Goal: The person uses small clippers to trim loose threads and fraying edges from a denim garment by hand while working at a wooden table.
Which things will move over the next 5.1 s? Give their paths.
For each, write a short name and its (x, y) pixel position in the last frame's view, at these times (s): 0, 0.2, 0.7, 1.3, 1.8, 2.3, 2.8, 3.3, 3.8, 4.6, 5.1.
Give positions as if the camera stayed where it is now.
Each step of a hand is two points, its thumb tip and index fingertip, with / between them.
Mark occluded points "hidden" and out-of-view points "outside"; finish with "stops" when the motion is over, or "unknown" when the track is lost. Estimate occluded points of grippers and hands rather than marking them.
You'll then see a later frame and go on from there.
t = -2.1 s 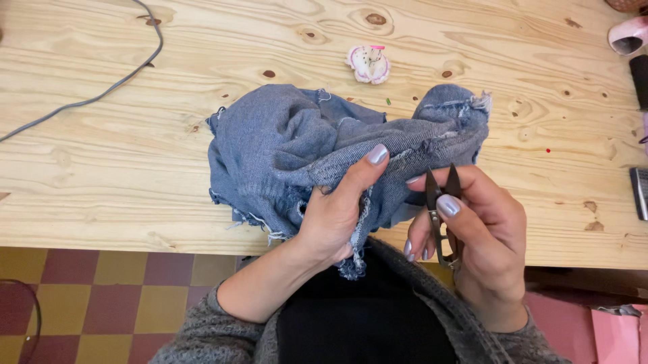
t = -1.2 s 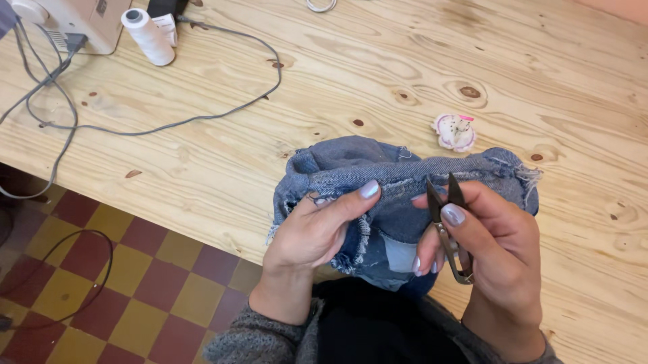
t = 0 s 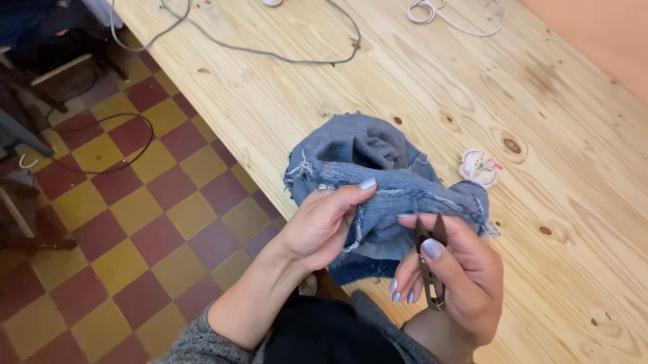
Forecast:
small metal thread clippers: (431, 263) (439, 252) (434, 273) (428, 302) (425, 297) (410, 281) (449, 263) (427, 287) (425, 284) (436, 278) (427, 287)
left hand: (371, 187)/(383, 192) (404, 227)/(394, 243) (403, 212)/(400, 248) (407, 226)/(409, 266) (402, 226)/(407, 270) (401, 225)/(410, 252) (406, 231)/(357, 271) (404, 246)/(415, 256) (403, 244)/(416, 256) (403, 246)/(398, 265) (406, 249)/(425, 260)
right hand: (433, 239)/(407, 216) (441, 232)/(415, 225) (438, 257)/(412, 260) (426, 274)/(401, 290) (422, 271)/(400, 291) (415, 270)/(392, 279) (473, 263)/(421, 263) (433, 271)/(407, 262) (432, 269)/(408, 262) (449, 264)/(420, 263) (434, 269)/(404, 259)

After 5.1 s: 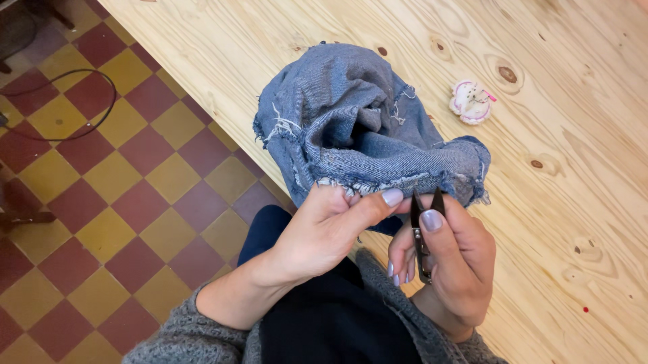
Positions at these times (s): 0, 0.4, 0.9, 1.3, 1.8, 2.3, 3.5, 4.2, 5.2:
small metal thread clippers: (423, 235) (423, 211) (416, 232) (419, 229) (420, 227) (420, 218) (410, 217) (409, 230) (588, 160)
left hand: (398, 195)/(421, 206) (409, 195)/(400, 248) (384, 167)/(392, 196) (383, 166)/(402, 187) (390, 167)/(388, 209) (387, 166)/(397, 184) (390, 167)/(381, 229) (388, 163)/(381, 220) (368, 152)/(343, 188)
right hand: (431, 214)/(396, 207) (436, 206)/(410, 213) (424, 209)/(385, 209) (427, 205)/(389, 201) (428, 204)/(391, 204) (433, 202)/(400, 204) (420, 198)/(391, 206) (415, 203)/(383, 220) (551, 108)/(601, 88)

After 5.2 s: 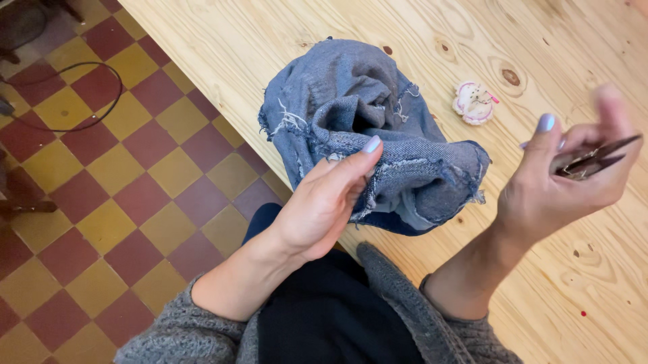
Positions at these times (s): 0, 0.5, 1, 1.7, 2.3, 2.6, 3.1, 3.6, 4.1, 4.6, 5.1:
small metal thread clippers: (592, 162) (424, 236) (426, 241) (422, 216) (416, 227) (416, 230) (412, 225) (489, 215) (600, 205) (451, 187) (474, 203)
left hand: (376, 147)/(350, 182) (386, 152)/(428, 186) (396, 162)/(423, 215) (394, 157)/(413, 184) (389, 157)/(407, 210) (390, 159)/(408, 210) (390, 160)/(409, 203) (392, 161)/(419, 173) (388, 152)/(428, 148) (390, 147)/(422, 161) (373, 138)/(414, 150)
right hand: (557, 110)/(607, 91) (421, 206)/(411, 233) (416, 206)/(403, 231) (424, 199)/(418, 217) (422, 202)/(411, 224) (412, 200)/(405, 232) (414, 196)/(411, 231) (464, 211)/(472, 183) (576, 159)/(568, 167) (409, 157)/(418, 164) (397, 195)/(433, 175)

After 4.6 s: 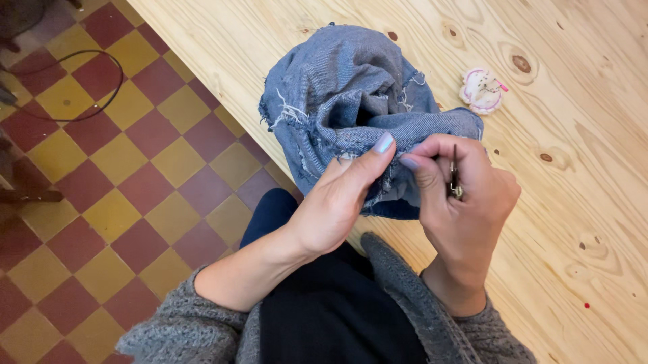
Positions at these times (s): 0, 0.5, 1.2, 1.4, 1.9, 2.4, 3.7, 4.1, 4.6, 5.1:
frayed blue denim garment: (362, 116) (354, 121) (364, 92) (362, 84) (353, 74) (350, 77) (347, 78) (342, 75) (352, 85) (348, 80)
small metal thread clippers: (455, 180) (479, 197) (423, 205) (422, 200) (410, 176) (417, 187) (394, 167) (426, 162) (461, 165) (379, 215)
left hand: (391, 139)/(424, 154) (373, 129)/(417, 142) (389, 121)/(410, 149) (381, 118)/(389, 140) (379, 106)/(385, 150) (390, 109)/(387, 160) (387, 98)/(368, 133) (389, 106)/(375, 137) (384, 91)/(423, 96) (384, 93)/(423, 104)
right hand: (411, 148)/(420, 156) (398, 189)/(436, 168) (432, 164)/(405, 177) (432, 156)/(405, 169) (430, 145)/(403, 159) (439, 151)/(409, 166) (414, 144)/(394, 159) (460, 145)/(425, 149) (395, 135)/(436, 140) (327, 201)/(345, 194)

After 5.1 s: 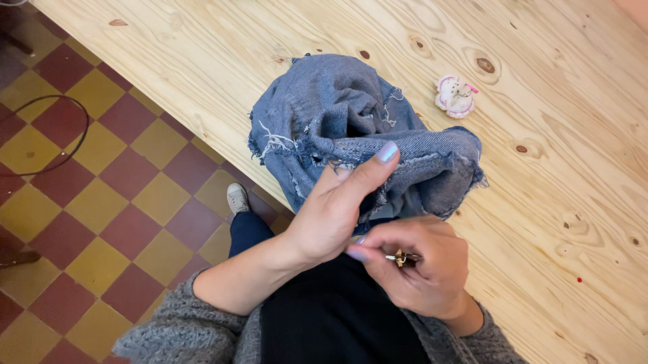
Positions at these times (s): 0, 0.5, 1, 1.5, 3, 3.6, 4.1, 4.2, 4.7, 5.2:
frayed blue denim garment: (356, 138) (356, 138) (361, 134) (364, 133) (364, 134) (365, 132) (351, 115) (357, 111) (353, 109) (353, 116)
small metal thread clippers: (404, 259) (498, 166) (456, 230) (432, 234) (431, 230) (432, 194) (385, 163) (386, 158) (378, 158) (396, 160)
left hand: (395, 149)/(429, 151) (395, 152)/(412, 148) (389, 151)/(410, 141) (394, 158)/(414, 159) (395, 160)/(382, 199) (402, 161)/(404, 196) (350, 115)/(366, 166) (347, 122)/(361, 147) (349, 110)/(342, 150) (361, 111)/(361, 126)
right hand: (351, 251)/(367, 242) (447, 144)/(453, 155) (455, 215)/(433, 217) (432, 200)/(397, 201) (433, 195)/(403, 209) (431, 191)/(421, 195) (403, 140)/(362, 165) (393, 137)/(368, 166) (401, 125)/(348, 160) (414, 127)/(357, 144)

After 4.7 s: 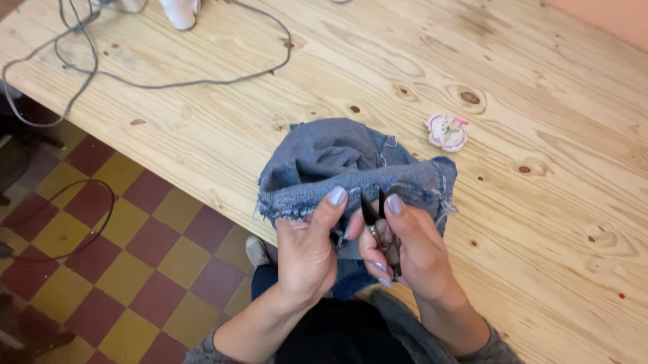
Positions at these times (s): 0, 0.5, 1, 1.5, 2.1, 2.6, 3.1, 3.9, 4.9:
frayed blue denim garment: (349, 190) (351, 193) (366, 185) (456, 140) (369, 155) (347, 179) (355, 195) (356, 199) (349, 183)
small metal thread clippers: (379, 230) (396, 230) hidden hidden hidden (422, 200) (440, 236) (435, 253) (452, 187)
left hand: (345, 194)/(345, 229) (357, 187)/(360, 197) (371, 149)/(379, 169) unknown
right hand: (394, 199)/(352, 233) (406, 199)/(357, 219) (389, 159)/(380, 196) (345, 100)/(366, 163) (344, 116)/(348, 128) (420, 176)/(397, 177) (435, 208)/(412, 206) (428, 225)/(401, 219) (415, 176)/(422, 165)

